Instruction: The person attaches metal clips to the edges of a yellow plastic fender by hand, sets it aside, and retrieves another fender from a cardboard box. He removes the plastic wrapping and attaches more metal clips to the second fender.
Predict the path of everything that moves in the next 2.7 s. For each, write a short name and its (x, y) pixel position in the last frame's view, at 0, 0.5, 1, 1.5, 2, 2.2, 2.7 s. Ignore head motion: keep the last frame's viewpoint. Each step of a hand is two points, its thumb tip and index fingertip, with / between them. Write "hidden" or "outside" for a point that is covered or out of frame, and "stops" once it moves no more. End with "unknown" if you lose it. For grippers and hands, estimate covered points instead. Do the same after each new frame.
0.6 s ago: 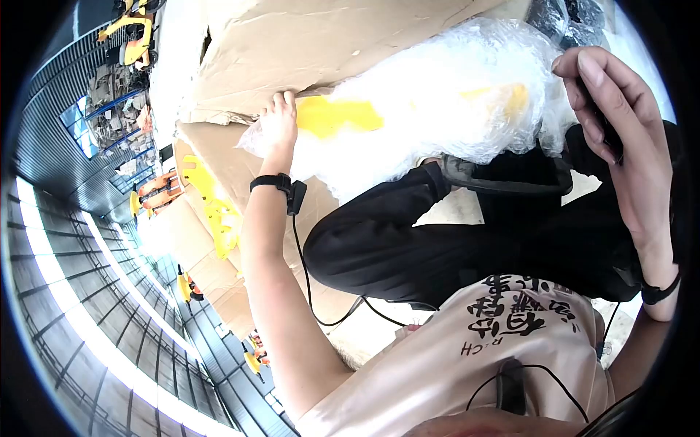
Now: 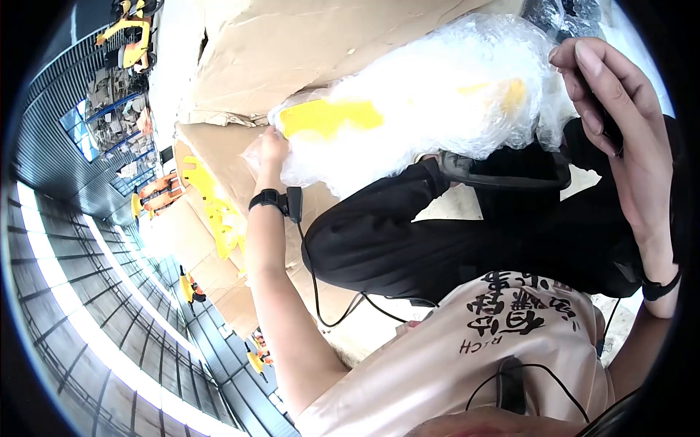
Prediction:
yellow plastic fender: (377, 113) (377, 113) (373, 109) (358, 122) (461, 107) (470, 90) (523, 72)
clear plastic wrapping: (377, 140) (370, 140) (378, 144) (378, 144) (378, 144) (378, 144) (363, 133)
left hand: (278, 129)/(279, 125) (267, 128)/(264, 129) (284, 117)/(277, 109) (244, 142)/(238, 113) (423, 72)/outside (370, 146)/(318, 46) (287, 140)/(289, 122)
right hand: (586, 57)/(557, 54) (580, 57)/(555, 62) (570, 49)/(547, 62) (522, 112)/(507, 93) (518, 94)/(519, 87) (535, 68)/(539, 65) (584, 22)/(595, 44)

